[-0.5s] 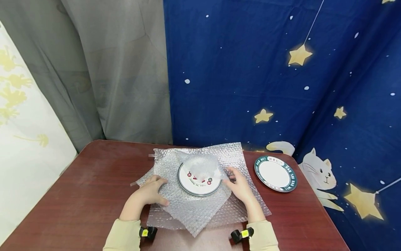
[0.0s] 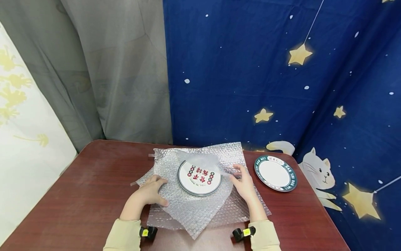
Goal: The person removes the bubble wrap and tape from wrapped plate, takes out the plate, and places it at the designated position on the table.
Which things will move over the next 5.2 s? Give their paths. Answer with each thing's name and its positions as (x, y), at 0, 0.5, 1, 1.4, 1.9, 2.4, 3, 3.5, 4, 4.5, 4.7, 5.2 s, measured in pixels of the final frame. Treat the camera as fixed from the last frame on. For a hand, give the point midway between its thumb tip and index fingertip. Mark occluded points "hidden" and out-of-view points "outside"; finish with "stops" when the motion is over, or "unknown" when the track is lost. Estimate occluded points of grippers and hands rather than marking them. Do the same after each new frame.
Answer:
right hand: (228, 171) (229, 179) (227, 176) (226, 176) (226, 175) (227, 177) (228, 175) (231, 176) (231, 179) (230, 180) stops

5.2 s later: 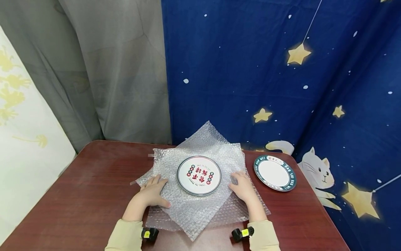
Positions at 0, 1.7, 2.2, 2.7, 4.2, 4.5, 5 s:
right hand: (226, 180) (215, 180) (214, 183) (213, 184) (213, 185) (213, 184) (216, 181)

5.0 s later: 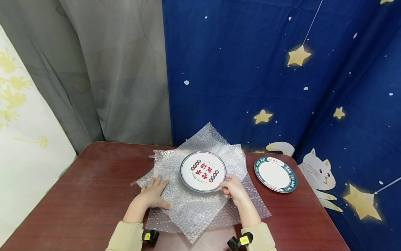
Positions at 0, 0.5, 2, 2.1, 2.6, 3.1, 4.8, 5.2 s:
white plate with red characters: (203, 172) (209, 168) (236, 159) (238, 159) (244, 159) (251, 160) (271, 167) (274, 170)
right hand: (217, 182) (222, 179) (247, 172) (248, 172) (252, 173) (258, 175) (274, 182) (276, 185)

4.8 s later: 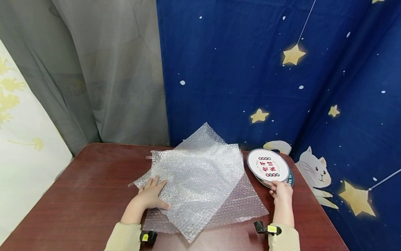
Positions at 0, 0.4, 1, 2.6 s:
white plate with red characters: (268, 166) (271, 168) (273, 170) (274, 172)
right hand: (271, 181) (273, 183) (274, 185) (279, 189)

